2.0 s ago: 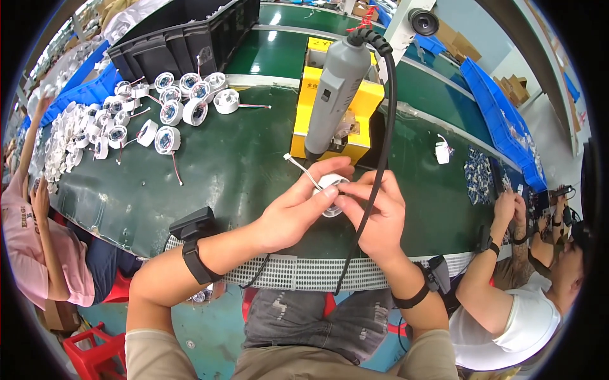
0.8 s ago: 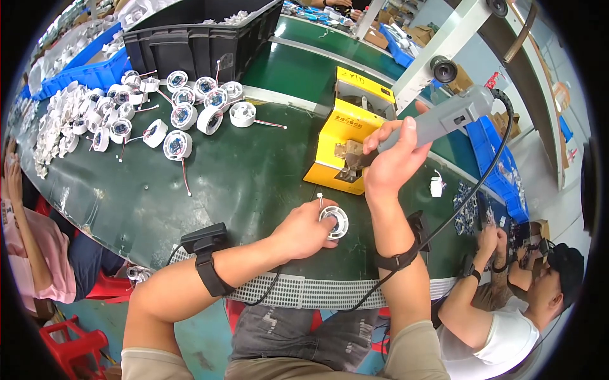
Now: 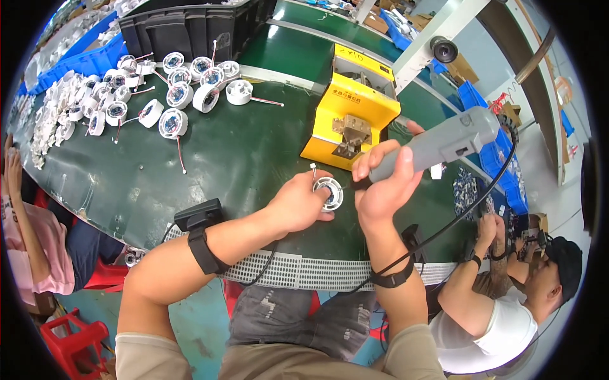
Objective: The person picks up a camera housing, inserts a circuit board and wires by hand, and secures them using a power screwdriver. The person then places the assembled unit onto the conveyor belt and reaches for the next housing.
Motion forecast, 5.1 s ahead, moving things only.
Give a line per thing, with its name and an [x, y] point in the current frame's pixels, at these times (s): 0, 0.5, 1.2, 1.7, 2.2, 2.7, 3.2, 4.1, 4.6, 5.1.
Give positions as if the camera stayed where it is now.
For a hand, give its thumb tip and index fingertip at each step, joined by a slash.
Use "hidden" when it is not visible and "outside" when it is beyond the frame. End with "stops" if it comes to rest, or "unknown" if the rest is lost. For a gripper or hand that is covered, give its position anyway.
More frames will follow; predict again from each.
grey power screwdriver: [433, 147] [419, 152] [373, 112] stops
white round camera housing: [327, 194] [325, 195] [238, 120] [207, 96] stops
white round camera housing: [437, 171] [437, 171] [437, 171] [426, 164] [349, 206] [327, 194] [320, 199] [315, 202] [323, 192] [333, 195]
left hand: [329, 189]/[331, 183] [329, 190]/[332, 185] [256, 136]/[249, 109] [303, 189]/[296, 183] [346, 193]/[356, 185] [336, 182]/[338, 183] [326, 168]/[339, 189] [323, 164]/[331, 192] [324, 163]/[340, 174] [335, 172]/[355, 167]
right hand: [409, 144]/[407, 120] [391, 156]/[390, 130] [408, 142]/[420, 134] [420, 170]/[425, 159] [332, 223]/[357, 176] [352, 198]/[347, 194] [339, 205]/[345, 204] [328, 210]/[336, 209] [352, 198]/[359, 182] [352, 194]/[347, 183]

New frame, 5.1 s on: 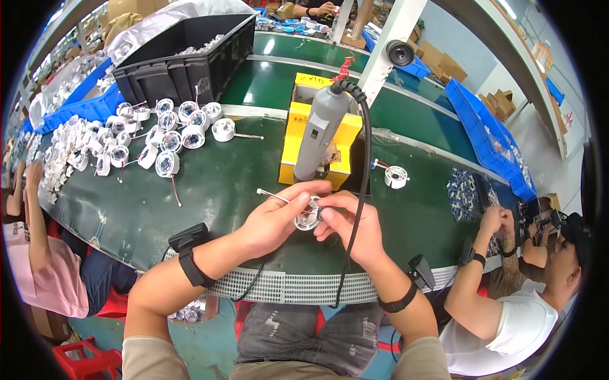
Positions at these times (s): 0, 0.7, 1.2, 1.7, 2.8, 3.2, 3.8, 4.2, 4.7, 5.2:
grey power screwdriver: [320, 131] [320, 131] [350, 123] [378, 108] [371, 160] [373, 161] [314, 133] stops
white round camera housing: [306, 213] [322, 214] [313, 216] [316, 216] [311, 213] [314, 212] [193, 151] stops
white round camera housing: [396, 177] [396, 177] [396, 177] [396, 177] [396, 177] [396, 177] [389, 177] [340, 228] [310, 218] [308, 211]
left hand: [305, 191]/[327, 185] [322, 213]/[329, 188] [313, 210]/[319, 207] [312, 211]/[317, 206] [310, 207]/[316, 206] [310, 206]/[317, 206] [254, 194]/[244, 181] [337, 252]/[340, 199] [307, 235]/[328, 199] [298, 190]/[319, 192]
right hand: [326, 210]/[320, 200] [325, 210]/[327, 197] [336, 142]/[351, 111] [367, 107]/[369, 93] [356, 166]/[351, 144] [345, 177]/[343, 152] [387, 186]/[393, 160] [322, 235]/[344, 207] [334, 226]/[333, 217] [324, 232]/[329, 232]

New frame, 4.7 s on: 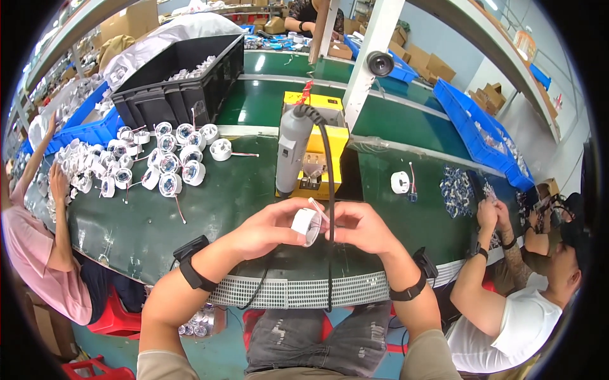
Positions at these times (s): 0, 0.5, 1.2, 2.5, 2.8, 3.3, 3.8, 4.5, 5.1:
grey power screwdriver: [292, 150] [292, 150] [292, 150] [292, 150] [292, 150] [361, 117] [359, 116] [350, 159] [347, 165]
left hand: [304, 242]/[321, 208] [292, 201]/[313, 201] [303, 195]/[320, 195] [318, 229]/[323, 193] [313, 224]/[317, 207] [305, 219]/[310, 209] [306, 218]/[310, 210] [304, 216]/[310, 210] [307, 213]/[314, 210]
right hand: [329, 232]/[328, 224] [320, 238]/[325, 238] [337, 221]/[339, 211] [320, 229]/[326, 207] [322, 205]/[334, 176] [333, 128]/[351, 100] [337, 121]/[351, 103] [334, 169]/[342, 141] [315, 187]/[325, 160]

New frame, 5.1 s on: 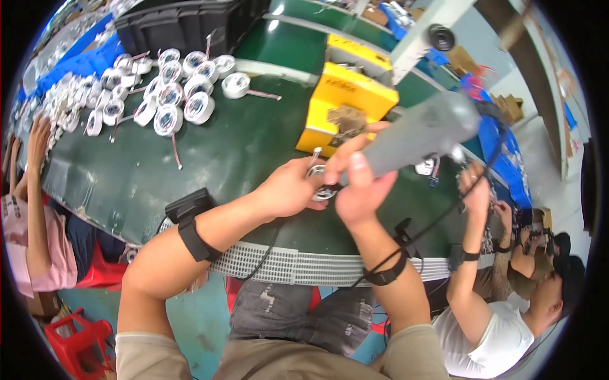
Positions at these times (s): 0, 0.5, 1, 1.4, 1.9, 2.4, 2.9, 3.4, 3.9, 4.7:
grey power screwdriver: [411, 138] [357, 102] [357, 102] [357, 102] [357, 102] [357, 102] [357, 102] [357, 102] [357, 102] [421, 83]
white round camera housing: [322, 182] [208, 87] stops
white round camera housing: [424, 166] [426, 159] [355, 202] [318, 194] [326, 200] [319, 202] [319, 187] [335, 196] [341, 198] [323, 195]
left hand: [324, 177]/[329, 174] [221, 105]/[195, 64] [338, 195]/[345, 203] [336, 185]/[341, 180] [329, 173]/[348, 178] [326, 171]/[339, 186] [315, 166]/[327, 162] [337, 185]/[357, 171] [342, 203]/[351, 170] [327, 190]/[335, 182]
right hand: [352, 152]/[366, 122] [412, 152]/[433, 145] [348, 220]/[366, 198] [359, 194]/[348, 186] [351, 197]/[346, 200] [330, 219]/[341, 218] [348, 200]/[352, 190] [342, 203]/[345, 191] [346, 195]/[355, 181] [400, 83]/[409, 67]

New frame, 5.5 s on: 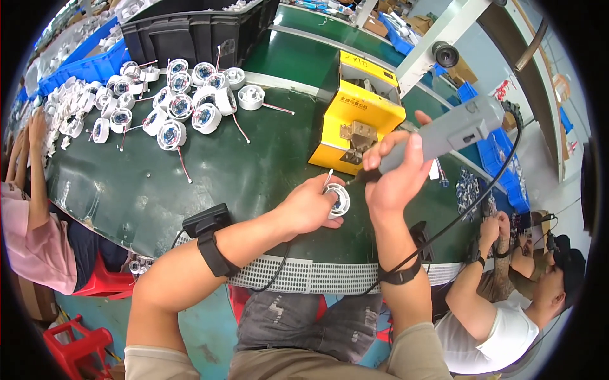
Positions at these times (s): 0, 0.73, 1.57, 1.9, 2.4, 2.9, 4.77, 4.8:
grey power screwdriver: [441, 137] [421, 157] [383, 125] stops
white round camera housing: [335, 200] [330, 196] [208, 99] stops
white round camera housing: [434, 170] hidden hidden [409, 190] [357, 197] [344, 197] [353, 200] [354, 201]
left hand: [337, 195]/[343, 188] [339, 192]/[341, 185] [298, 165]/[286, 163] [364, 214]/[369, 211] [358, 212]/[359, 180] [342, 189]/[353, 175] [349, 189]/[365, 165] [350, 190]/[363, 163]
right hand: [415, 132]/[415, 112] [385, 164]/[386, 138] [422, 157]/[429, 152] [400, 181]/[420, 165] [383, 186]/[387, 154] [372, 202]/[373, 202] [355, 200]/[363, 188] [356, 198]/[364, 186]

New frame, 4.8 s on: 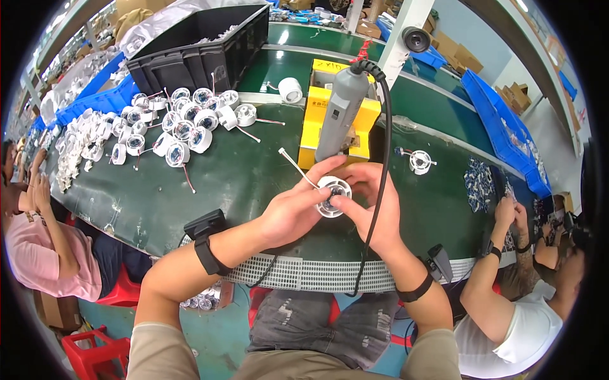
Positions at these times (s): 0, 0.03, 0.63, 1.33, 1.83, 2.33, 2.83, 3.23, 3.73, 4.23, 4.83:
grey power screwdriver: [341, 114] [341, 114] [394, 103] [394, 88] [388, 135] [376, 140] [419, 135] [390, 133] [390, 131] [354, 121] [327, 119]
white round camera housing: [332, 197] [332, 197] [322, 193] [326, 195] [324, 194] [324, 193] [288, 173] [258, 155] [220, 133] stops
white round camera housing: [420, 162] [420, 162] [420, 162] [420, 162] [420, 162] [420, 162] [420, 162] [420, 162] [420, 162] [420, 162] [416, 176]
white camera housing with yellow tag: [290, 90] [290, 90] [290, 90] [290, 90] [290, 90] [290, 90] [290, 90] [287, 89] [259, 136] [159, 183] [117, 182]
left hand: [326, 186]/[345, 163] [327, 187]/[344, 162] [323, 187]/[327, 183] [324, 189]/[327, 185] [324, 189]/[328, 184] [322, 186]/[327, 186] [253, 114]/[241, 89] [293, 98]/[281, 87] [262, 157]/[247, 137] [165, 201]/[155, 185] [270, 240]/[273, 227]
right hand: [337, 197]/[343, 185] [337, 195]/[343, 182] [360, 111]/[380, 86] [375, 94]/[382, 82] [362, 146]/[369, 121] [352, 154]/[357, 129] [382, 147]/[386, 125] [351, 153]/[363, 132] [353, 146]/[365, 126] [326, 148]/[342, 124] [423, 171]/[421, 166]

